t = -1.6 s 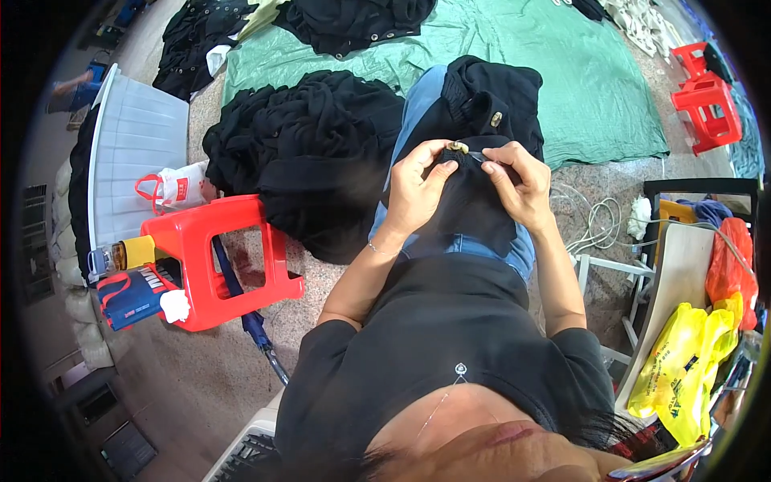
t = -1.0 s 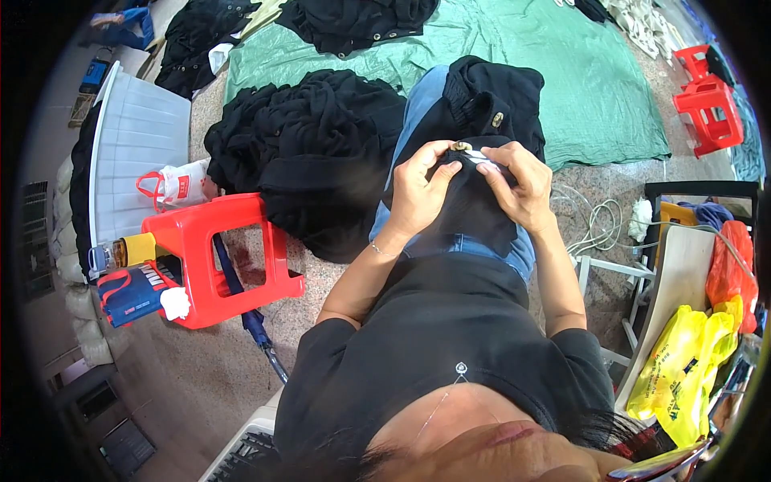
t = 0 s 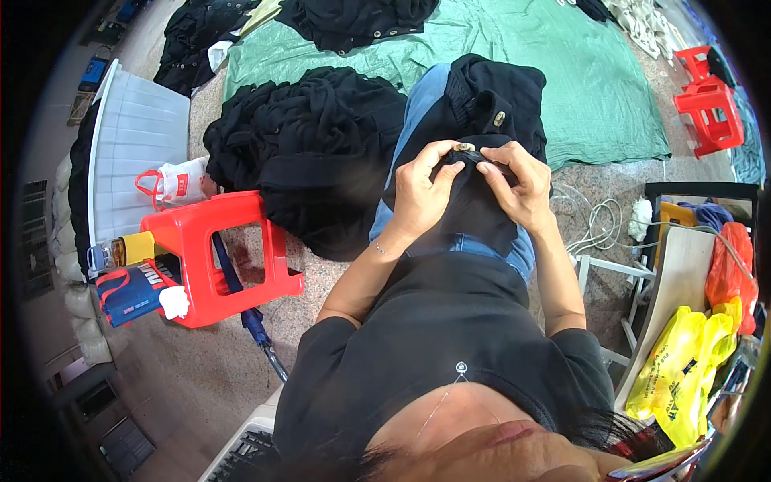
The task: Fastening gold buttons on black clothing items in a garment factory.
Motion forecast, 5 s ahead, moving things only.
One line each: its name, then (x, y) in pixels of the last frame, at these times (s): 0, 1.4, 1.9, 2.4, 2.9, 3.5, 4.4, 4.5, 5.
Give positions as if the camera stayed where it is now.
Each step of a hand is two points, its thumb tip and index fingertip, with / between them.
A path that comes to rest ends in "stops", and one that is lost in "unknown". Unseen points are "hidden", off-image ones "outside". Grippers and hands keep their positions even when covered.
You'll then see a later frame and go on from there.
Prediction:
small thread snips: (484, 160) (571, 130) (520, 115) (494, 156) (500, 166) (501, 154) (480, 161) stops
left hand: (458, 163)/(455, 146) (459, 164)/(458, 150) (455, 173)/(460, 164) (455, 162)/(460, 159) (464, 172)/(465, 163) (460, 167)/(464, 152) (458, 163)/(456, 146) stops
right hand: (482, 166)/(487, 153) (554, 116)/(539, 134) (495, 112)/(497, 112) (495, 166)/(499, 145) (486, 158)/(483, 148) (475, 154)/(471, 153) (482, 168)/(487, 160) stops

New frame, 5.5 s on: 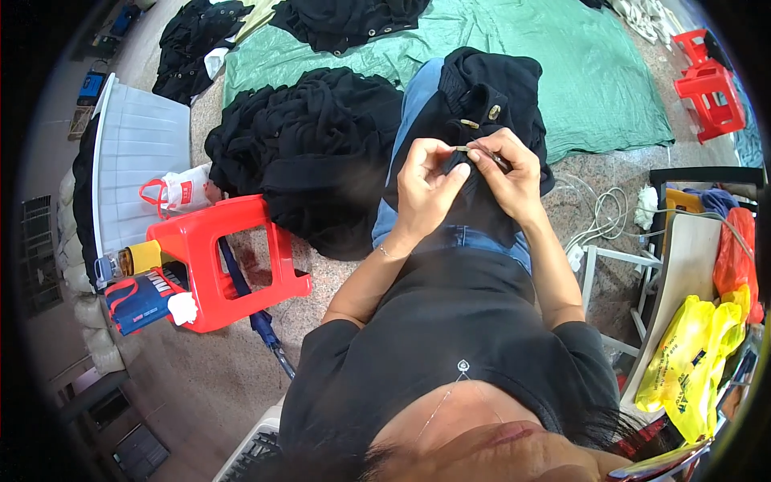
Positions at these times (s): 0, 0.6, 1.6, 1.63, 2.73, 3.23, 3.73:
black knit cardigan with gold buttons: (482, 120) (482, 123) (483, 127) (483, 127) (482, 127) (481, 128) (499, 152)
small thread snips: (498, 160) (503, 151) (487, 163) (487, 163) (484, 164) (529, 140) (620, 225)
left hand: (465, 168)/(450, 148) (455, 163)/(462, 158) (461, 170)/(462, 162) (461, 170)/(462, 162) (464, 172)/(459, 167) (470, 175)/(464, 171) (467, 179)/(473, 179)
right hand: (474, 156)/(474, 145) (479, 150)/(476, 146) (489, 173)/(496, 159) (489, 173)/(495, 159) (485, 171)/(493, 160) (520, 148)/(509, 140) (613, 232)/(616, 236)

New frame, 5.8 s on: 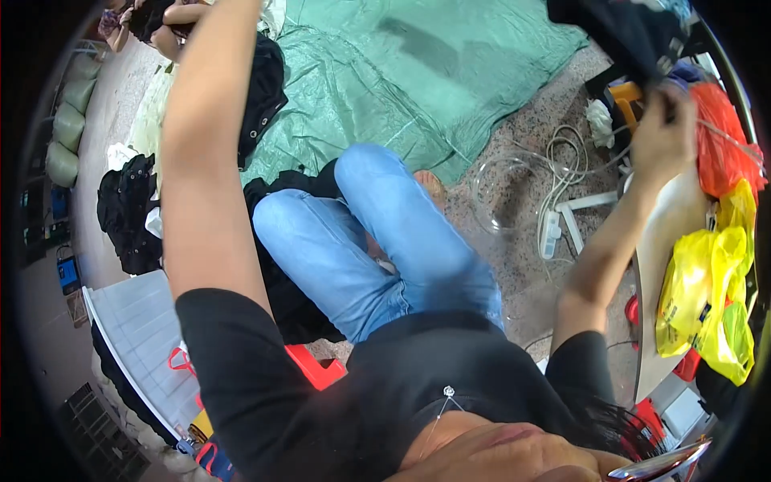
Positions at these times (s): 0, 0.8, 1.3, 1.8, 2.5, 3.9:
black knit cardigan with gold buttons: (626, 34) (345, 286) stops
black knit cardigan with gold buttons: (289, 301) (289, 301) (301, 315) (263, 387) (368, 285) (367, 252)
small thread snips: (669, 108) (534, 135) (460, 158) (283, 263) hidden (447, 143)
right hand: (657, 90)/(663, 85) (488, 189)/(487, 194) (445, 147)/(438, 153) (278, 296)/(245, 239) (651, 116)/(640, 103) (439, 150)/(433, 146)

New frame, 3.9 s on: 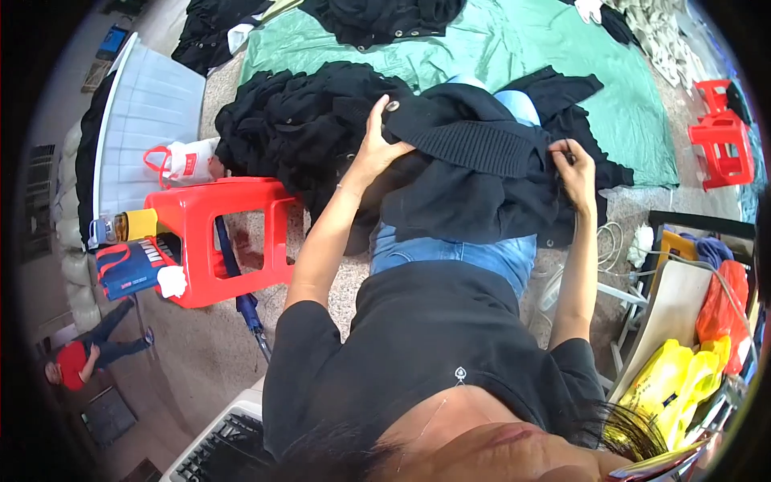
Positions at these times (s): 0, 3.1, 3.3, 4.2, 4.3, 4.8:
black knit cardigan with gold buttons: (470, 169) (451, 134) (466, 137) stops
small thread snips: (564, 154) (493, 158) (453, 154) (469, 158) (487, 135) (465, 146)
left hand: (417, 143)/(389, 97) (412, 136)/(409, 127) (431, 157)/(426, 145) (435, 163)/(433, 150) (432, 160)/(430, 149) (427, 164)/(424, 150)
right hand: (555, 154)/(553, 148) (493, 159)/(485, 142) (456, 165)/(458, 143) (464, 150)/(466, 132) (465, 141)/(473, 119) (435, 152)/(435, 147)

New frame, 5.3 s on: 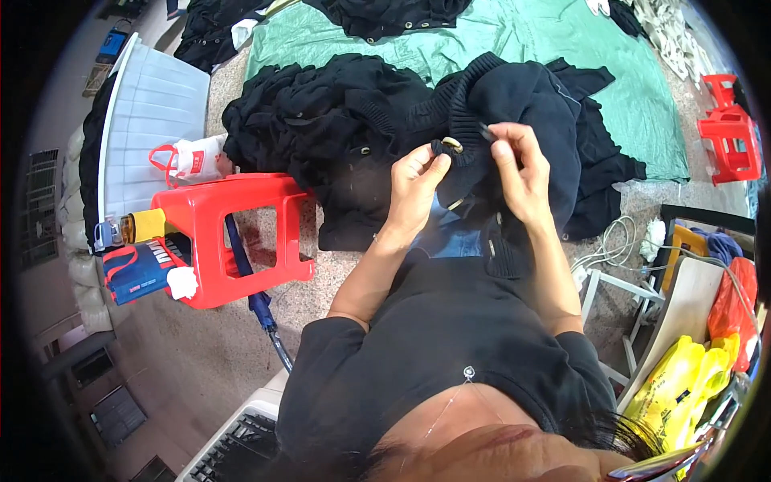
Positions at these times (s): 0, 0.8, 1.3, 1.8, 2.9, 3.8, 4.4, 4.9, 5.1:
small thread snips: (490, 135) (479, 161) (473, 161) (472, 161) (491, 159) (479, 161) stops
right hand: (497, 142)/(492, 131) (480, 170)/(482, 161) (474, 169)/(480, 161) (473, 168)/(480, 159) (480, 161)/(477, 148) (479, 167)/(489, 162) stops

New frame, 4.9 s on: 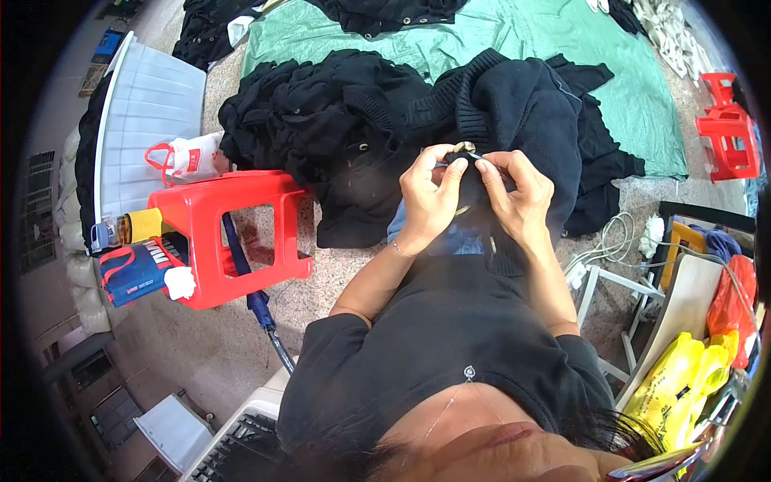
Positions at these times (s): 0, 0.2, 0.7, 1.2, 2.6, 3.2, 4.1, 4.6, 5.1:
small thread snips: (478, 158) (479, 157) (481, 159) (482, 160) (495, 150) (507, 158) (484, 158) (484, 159) (520, 143)
right hand: (480, 164)/(490, 160) (480, 162)/(489, 158) (483, 161)/(489, 158) (479, 162)/(488, 159) (478, 155)/(480, 156) (489, 158)/(495, 150) (487, 165)/(496, 159) (485, 165)/(493, 160) (523, 144)/(516, 138)

